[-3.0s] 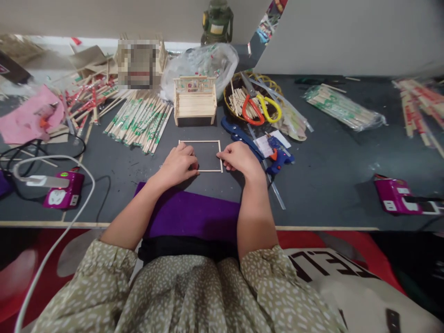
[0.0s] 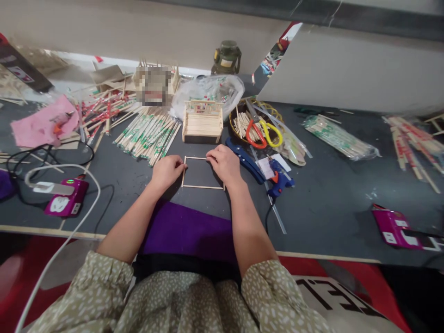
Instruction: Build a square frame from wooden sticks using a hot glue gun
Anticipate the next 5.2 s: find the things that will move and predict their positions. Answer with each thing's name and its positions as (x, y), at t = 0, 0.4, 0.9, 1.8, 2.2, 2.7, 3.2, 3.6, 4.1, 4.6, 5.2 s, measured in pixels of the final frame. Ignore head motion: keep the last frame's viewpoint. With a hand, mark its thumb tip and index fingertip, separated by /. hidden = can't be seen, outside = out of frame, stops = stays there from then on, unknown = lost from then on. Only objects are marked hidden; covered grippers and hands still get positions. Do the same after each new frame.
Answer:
right hand: (208, 156)/(205, 158) (208, 157)/(205, 160) (208, 157)/(205, 160) (226, 162)/(225, 164) (215, 156)/(212, 158) (215, 157)/(211, 159) (215, 157)/(211, 159) (230, 157)/(228, 161) (224, 166)/(226, 170) stops

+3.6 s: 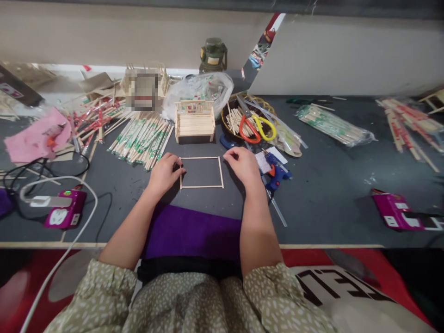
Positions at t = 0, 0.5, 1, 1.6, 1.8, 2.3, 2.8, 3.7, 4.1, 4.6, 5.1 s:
left hand: (183, 170)/(181, 168) (183, 171)/(181, 168) (183, 172)/(182, 169) (183, 171)/(182, 169) (183, 170)/(181, 169) (181, 171)/(181, 168) (182, 170)/(181, 169) (182, 173)/(176, 179) stops
right hand: (225, 155)/(223, 159) (220, 165)/(222, 168) (219, 165)/(221, 169) (218, 165)/(221, 169) (220, 164)/(222, 168) (208, 185)/(207, 188) (208, 185)/(206, 190) (213, 187)/(214, 189) (213, 185)/(213, 189) (213, 186)/(214, 190) (216, 180)/(217, 183)

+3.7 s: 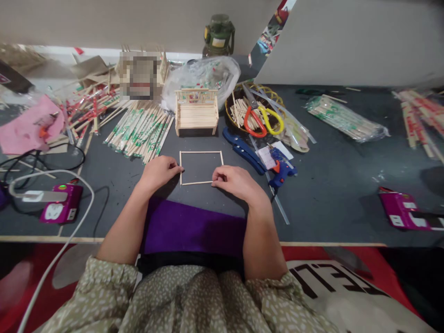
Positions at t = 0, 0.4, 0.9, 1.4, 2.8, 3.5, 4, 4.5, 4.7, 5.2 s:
left hand: (182, 168)/(176, 174) (183, 169)/(177, 174) (183, 168)/(177, 174) (183, 168)/(178, 174) (183, 169)/(178, 172) (184, 168)/(178, 169) (183, 169)/(178, 166) (183, 162)/(181, 156) stops
right hand: (214, 183)/(216, 185) (214, 180)/(214, 185) (214, 182)/(215, 186) (218, 175)/(219, 179) (221, 169)/(226, 175) (225, 163)/(225, 166) (228, 159)/(212, 152) (228, 156)/(215, 156) (227, 157)/(214, 155) (231, 155)/(223, 155)

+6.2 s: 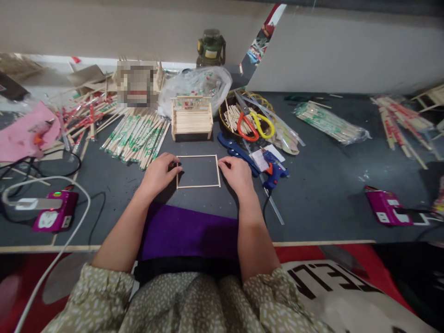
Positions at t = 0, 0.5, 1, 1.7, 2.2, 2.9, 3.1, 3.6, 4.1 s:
left hand: (180, 168)/(180, 165) (184, 169)/(185, 167) (208, 186)/(207, 187) (209, 187)/(206, 189) (164, 156)/(165, 157) (174, 170)/(174, 172) stops
right hand: (221, 162)/(216, 165) (221, 163)/(218, 166) (217, 165)/(219, 170) (218, 165)/(218, 169) (231, 160)/(228, 162) (193, 188)/(194, 187) stops

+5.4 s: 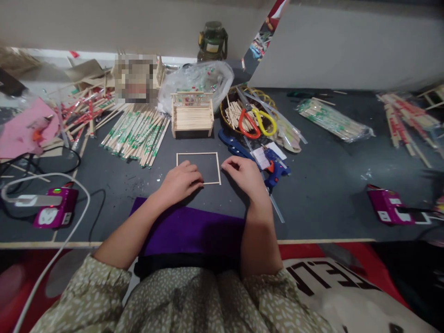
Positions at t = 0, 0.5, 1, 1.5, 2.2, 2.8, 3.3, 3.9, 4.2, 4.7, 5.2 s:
blue hot glue gun: (276, 167) (276, 167) (276, 167) (276, 167) (276, 167) (276, 167) (276, 167) (276, 167) (276, 169) (293, 164) (299, 162)
left hand: (203, 183)/(200, 184) (201, 186)/(199, 185) (201, 185)/(198, 186) (203, 184)/(200, 185) (156, 146)/(149, 132) (169, 155)/(171, 157) (147, 142)/(136, 131) (159, 145)/(138, 128) (161, 147)/(146, 130) (164, 147)/(158, 135) (166, 149)/(164, 140)
right hand: (224, 166)/(223, 170) (229, 161)/(226, 164) (229, 161)/(226, 164) (229, 161)/(226, 164) (241, 153)/(238, 149) (239, 151)/(236, 152) (267, 147)/(262, 161) (322, 154)/(333, 144) (279, 164)/(284, 167) (282, 170)/(285, 171) (284, 166)/(296, 168)

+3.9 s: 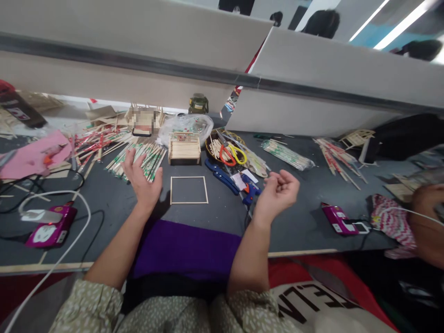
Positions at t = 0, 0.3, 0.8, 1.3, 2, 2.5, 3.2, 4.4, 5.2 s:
blue hot glue gun: (250, 189) (251, 190) (263, 186) (266, 185) (295, 193) (294, 191) (227, 164) (214, 168) (202, 170)
small white paper: (243, 179) (243, 179) (243, 179) (243, 179) (254, 184) (257, 179) (214, 150) (199, 163) (192, 161)
left hand: (161, 168)/(147, 155) (162, 169)/(153, 157) (164, 170)/(160, 161) (166, 172)/(165, 165) (246, 180)/(237, 175) (249, 181)/(248, 181) (205, 160)/(195, 164) (198, 167)/(197, 165) (190, 165)/(190, 162)
right hand: (274, 177)/(279, 170) (253, 186)/(257, 189) (256, 191)/(259, 192) (256, 187)/(265, 189) (282, 194)/(284, 197) (281, 193)/(284, 198) (223, 169)/(221, 174) (217, 176)/(214, 172) (214, 178)/(207, 166)

